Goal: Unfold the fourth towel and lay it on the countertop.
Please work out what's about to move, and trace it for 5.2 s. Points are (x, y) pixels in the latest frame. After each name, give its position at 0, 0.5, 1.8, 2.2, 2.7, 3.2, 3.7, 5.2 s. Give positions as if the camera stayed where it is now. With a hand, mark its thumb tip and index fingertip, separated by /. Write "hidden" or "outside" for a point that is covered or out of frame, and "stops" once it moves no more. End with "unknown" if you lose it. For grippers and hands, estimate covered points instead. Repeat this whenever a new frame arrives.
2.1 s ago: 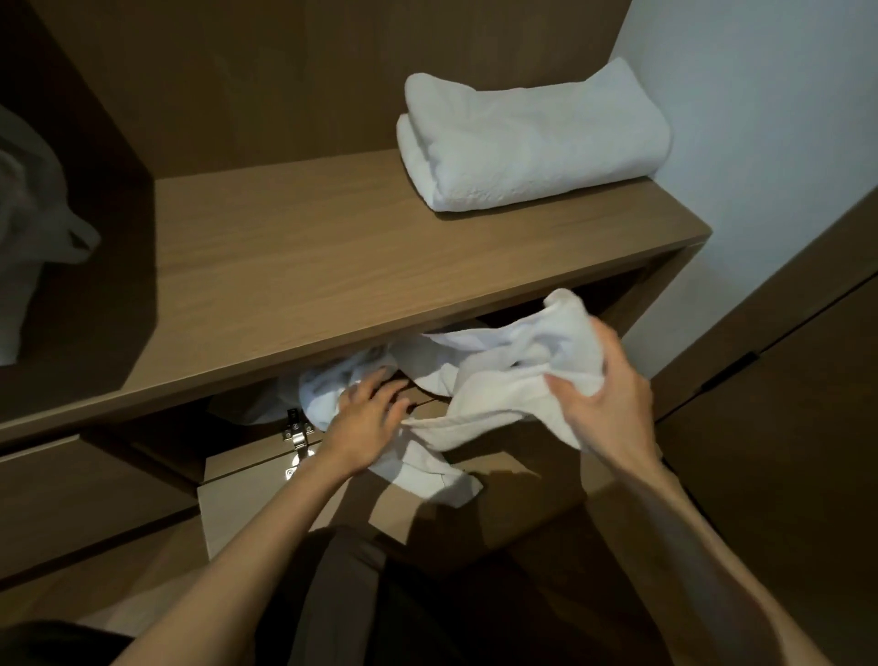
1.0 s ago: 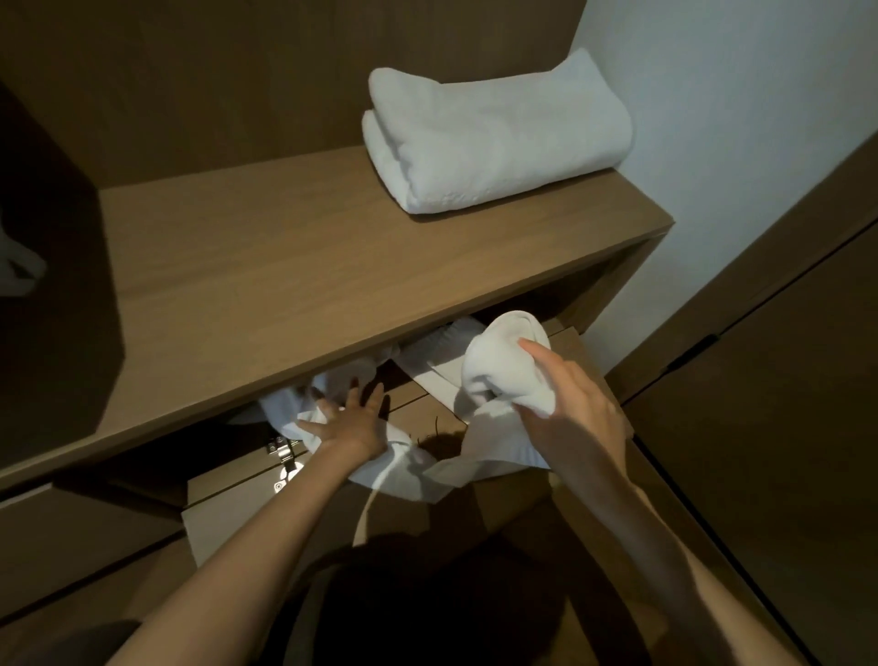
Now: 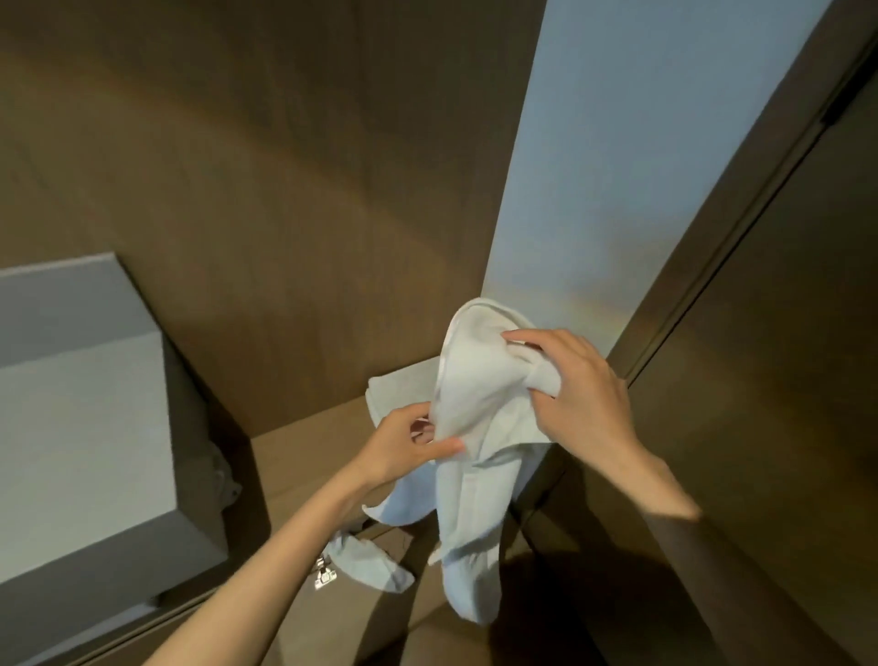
white towel: (477, 433) (389, 472) outside outside outside outside outside outside
left hand: (461, 441)/(459, 421) (315, 406)/(336, 427) outside outside outside outside outside outside
right hand: (538, 382)/(505, 337) (482, 373)/(461, 323) outside outside outside/(12, 381) outside/(28, 391) (34, 425)/(29, 404) outside

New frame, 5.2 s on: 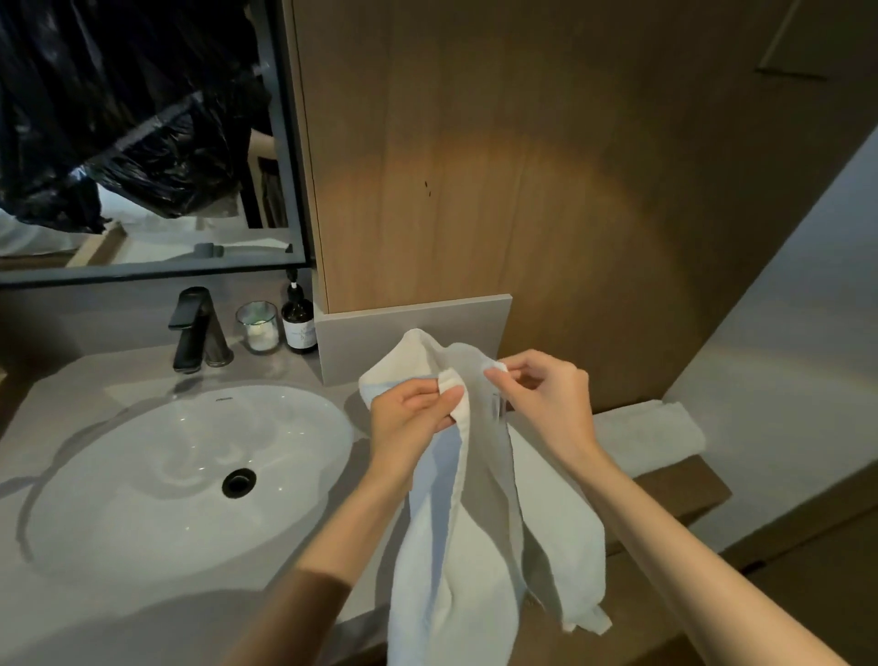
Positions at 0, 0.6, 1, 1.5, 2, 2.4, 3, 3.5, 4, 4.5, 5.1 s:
white towel: (477, 494) (576, 537) (635, 570) (689, 591) (835, 579) (746, 572) (540, 569) (469, 481) (465, 468) (464, 456) (463, 446)
left hand: (459, 392)/(449, 389) (593, 432)/(580, 413) (634, 460)/(641, 436) (677, 451)/(699, 448) (601, 528)/(547, 478) (675, 448)/(634, 475) (362, 452)/(386, 449) (335, 385)/(359, 368) (337, 379)/(353, 369) (357, 403)/(368, 381) (423, 398)/(414, 377)
right hand: (490, 367)/(492, 372) (603, 411)/(584, 414) (661, 463)/(640, 442) (732, 445)/(705, 437) outside outside (690, 434)/(668, 430) (598, 371)/(586, 369) (551, 355)/(542, 352) (525, 361)/(524, 360) (480, 373)/(470, 363)

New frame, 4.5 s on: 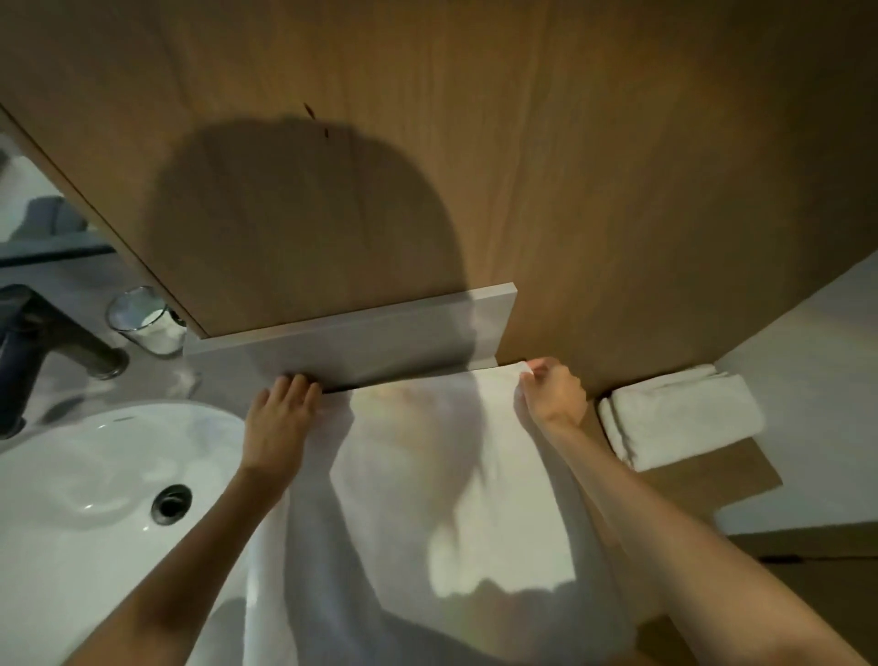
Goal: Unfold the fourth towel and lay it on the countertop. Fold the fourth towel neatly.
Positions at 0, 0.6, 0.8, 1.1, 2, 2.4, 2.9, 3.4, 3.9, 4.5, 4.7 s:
white towel: (432, 519) (424, 523) (424, 532) (422, 538) (412, 564) (415, 579) (414, 590) (407, 591) (403, 588) (414, 569) (411, 572)
left hand: (289, 435)/(304, 406) (376, 437)/(369, 399) (340, 445)/(336, 406) (346, 441)/(333, 402) (421, 556)/(419, 506) (348, 570)/(336, 510) (341, 578)/(335, 517) (293, 626)/(298, 594) (257, 564)/(258, 510) (283, 498)/(243, 448) (274, 508)/(258, 442)
right hand: (532, 372)/(532, 365) (454, 417)/(447, 384) (467, 412)/(466, 375) (409, 455)/(402, 414) (509, 462)/(506, 422) (439, 529)/(435, 480) (519, 578)/(529, 525) (514, 570)/(544, 510) (502, 548)/(537, 480) (508, 468)/(536, 411) (514, 468)/(532, 413)

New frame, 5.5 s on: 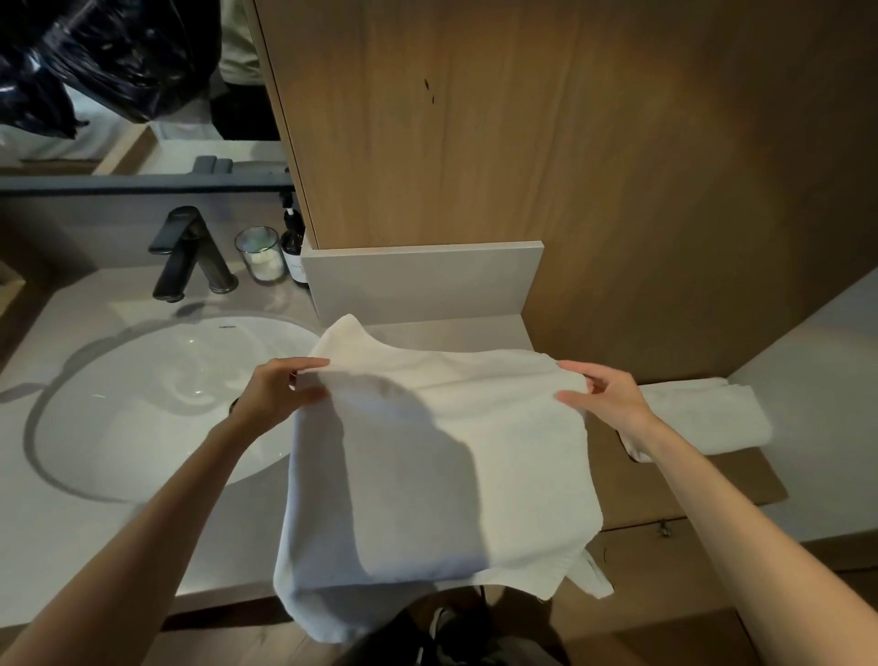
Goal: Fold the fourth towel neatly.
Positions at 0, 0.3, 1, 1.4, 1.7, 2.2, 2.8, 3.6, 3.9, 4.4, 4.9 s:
white towel: (439, 467) (440, 474) (506, 238) (476, 387) (479, 409) (484, 410) (466, 446) (465, 423) stops
left hand: (322, 400)/(328, 368) (326, 378)/(327, 363) (321, 180)/(312, 164) (353, 403)/(337, 399) (358, 424)/(343, 416) (370, 419)/(366, 399) (343, 390)/(329, 383) (365, 361)/(351, 390) (364, 380)/(345, 404) (341, 380)/(341, 412) (337, 392)/(326, 409)
right hand: (557, 392)/(558, 364) (566, 390)/(568, 371) (716, 205)/(735, 184) (618, 381)/(634, 367) (608, 427)/(622, 408) (594, 452)/(608, 421) (594, 450)/(618, 427) (581, 390)/(580, 401) (583, 404)/(584, 405) (583, 401)/(582, 417) (581, 403)/(584, 423)

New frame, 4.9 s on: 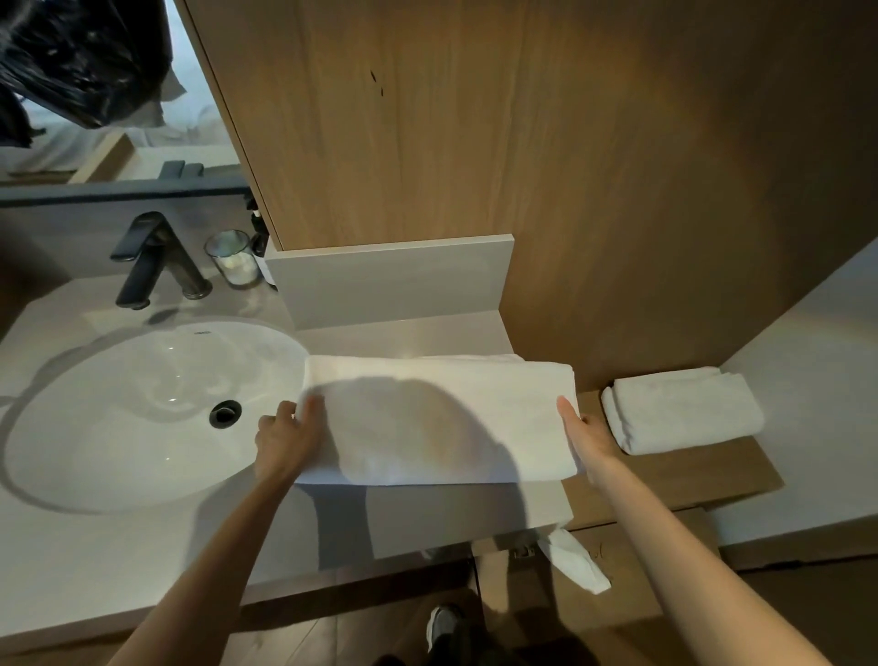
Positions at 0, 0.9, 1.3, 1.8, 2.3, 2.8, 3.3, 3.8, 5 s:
white towel: (439, 420) (423, 444) (430, 432) (432, 427) (430, 429) (433, 427) (437, 428) (430, 421) (425, 424)
left hand: (306, 395)/(297, 413) (313, 392)/(306, 422) (311, 381)/(298, 382) (406, 397)/(405, 361) (376, 407)/(358, 374) (391, 396)/(369, 366) (457, 382)/(440, 361) (442, 364)/(428, 356) (372, 405)/(349, 372)
right hand: (557, 397)/(562, 418) (528, 422)/(562, 385) (551, 396)/(575, 382) (459, 400)/(467, 367) (506, 410)/(519, 373) (525, 401)/(564, 358) (530, 399)/(550, 391) (549, 376)/(554, 384) (500, 385)/(515, 352)

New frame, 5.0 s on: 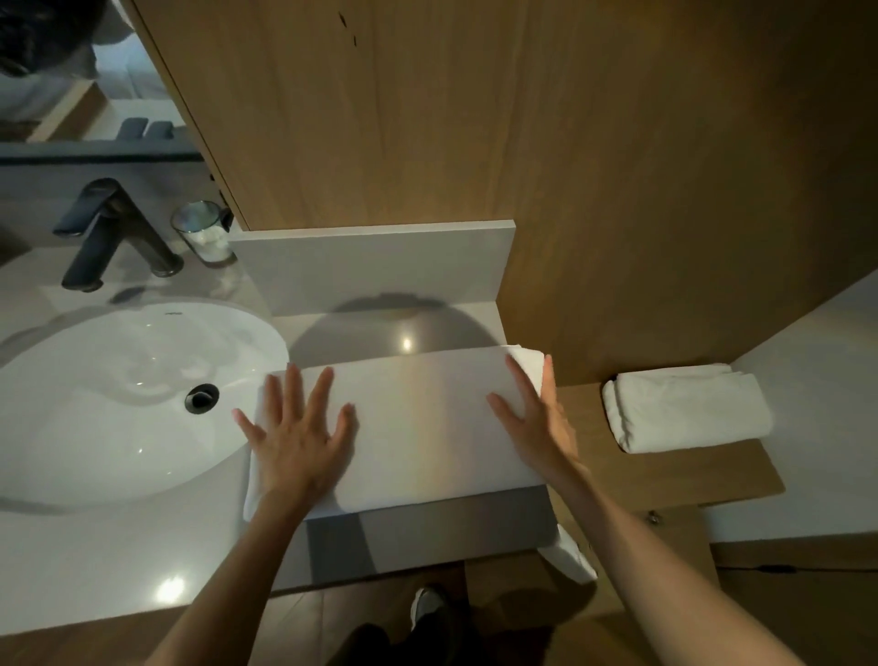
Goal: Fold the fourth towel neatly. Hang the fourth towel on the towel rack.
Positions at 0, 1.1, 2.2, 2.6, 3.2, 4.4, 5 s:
white towel: (405, 431) (491, 577) hidden hidden hidden hidden hidden
left hand: (347, 409)/(325, 370) (534, 390)/(542, 281) unknown
right hand: (490, 393)/(510, 354) (571, 483)/(602, 343) unknown

